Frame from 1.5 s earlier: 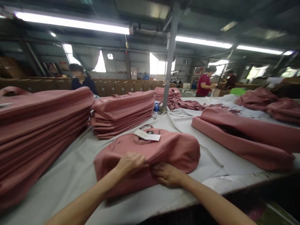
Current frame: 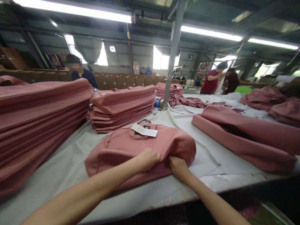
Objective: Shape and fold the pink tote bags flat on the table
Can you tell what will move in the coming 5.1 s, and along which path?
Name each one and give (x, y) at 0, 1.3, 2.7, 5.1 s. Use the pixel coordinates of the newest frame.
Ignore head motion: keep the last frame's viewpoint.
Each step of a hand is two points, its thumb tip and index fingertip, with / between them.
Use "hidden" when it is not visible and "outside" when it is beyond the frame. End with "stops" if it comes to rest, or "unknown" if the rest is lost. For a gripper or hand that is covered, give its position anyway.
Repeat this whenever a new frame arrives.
pink tote bag with white hang tag: (141, 155) (135, 159) (144, 157) (137, 166)
left hand: (153, 163)/(158, 159) (160, 171)/(165, 165) (99, 193)/(118, 179) (132, 182)/(138, 163)
right hand: (170, 164)/(168, 167) (192, 155)/(187, 155) (121, 196)/(113, 189) (195, 169)/(191, 166)

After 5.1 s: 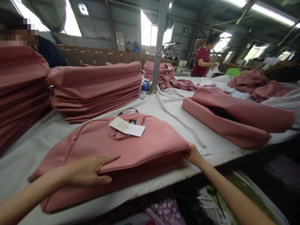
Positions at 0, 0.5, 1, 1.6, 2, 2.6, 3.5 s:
pink tote bag with white hang tag: (117, 157) (108, 154) (120, 151) (130, 149) (126, 149) (125, 152) (119, 165)
left hand: (110, 176)/(119, 154) (148, 181)/(160, 153) (152, 183)/(160, 154) (133, 173)/(140, 155) (102, 177)/(107, 156) (68, 159)/(50, 154) (82, 210)/(96, 180)
right hand: (181, 153)/(178, 150) (180, 149)/(179, 150) (169, 134)/(162, 126) (163, 145)/(159, 139) (162, 144)/(159, 139) (165, 137)/(176, 132) (167, 158)/(172, 142)

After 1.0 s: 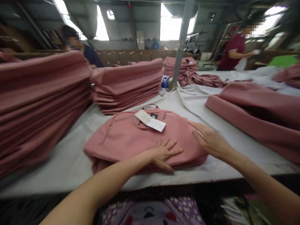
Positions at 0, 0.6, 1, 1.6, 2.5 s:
pink tote bag with white hang tag: (145, 142) (153, 142) (149, 141) (148, 144) (144, 154)
left hand: (174, 177)/(182, 151) (157, 164)/(163, 149) (130, 162)/(133, 145) (107, 143)/(95, 137) (116, 184)/(126, 163)
right hand: (195, 132)/(187, 123) (185, 143)/(180, 136) (184, 141)/(180, 136) (187, 135)/(199, 131) (190, 157)/(196, 141)

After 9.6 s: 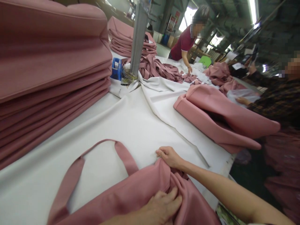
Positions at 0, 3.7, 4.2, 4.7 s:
pink tote bag with white hang tag: (138, 203) outside outside outside

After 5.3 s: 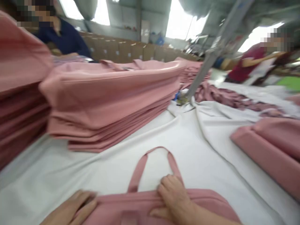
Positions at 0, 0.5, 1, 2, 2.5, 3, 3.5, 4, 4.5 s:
pink tote bag with white hang tag: (150, 211) (201, 199) (157, 218) outside outside (150, 207) outside outside outside
right hand: (153, 214)/(164, 195) (167, 191)/(167, 188) (157, 195)/(167, 187) (169, 163)/(166, 158) unknown

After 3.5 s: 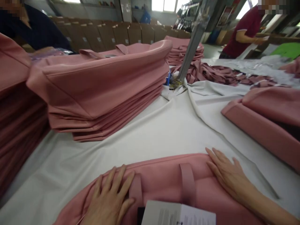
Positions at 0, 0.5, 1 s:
pink tote bag with white hang tag: (159, 197) (155, 195) (154, 207)
right hand: (210, 165)/(204, 152) (215, 180)/(216, 164) (213, 179)/(215, 163)

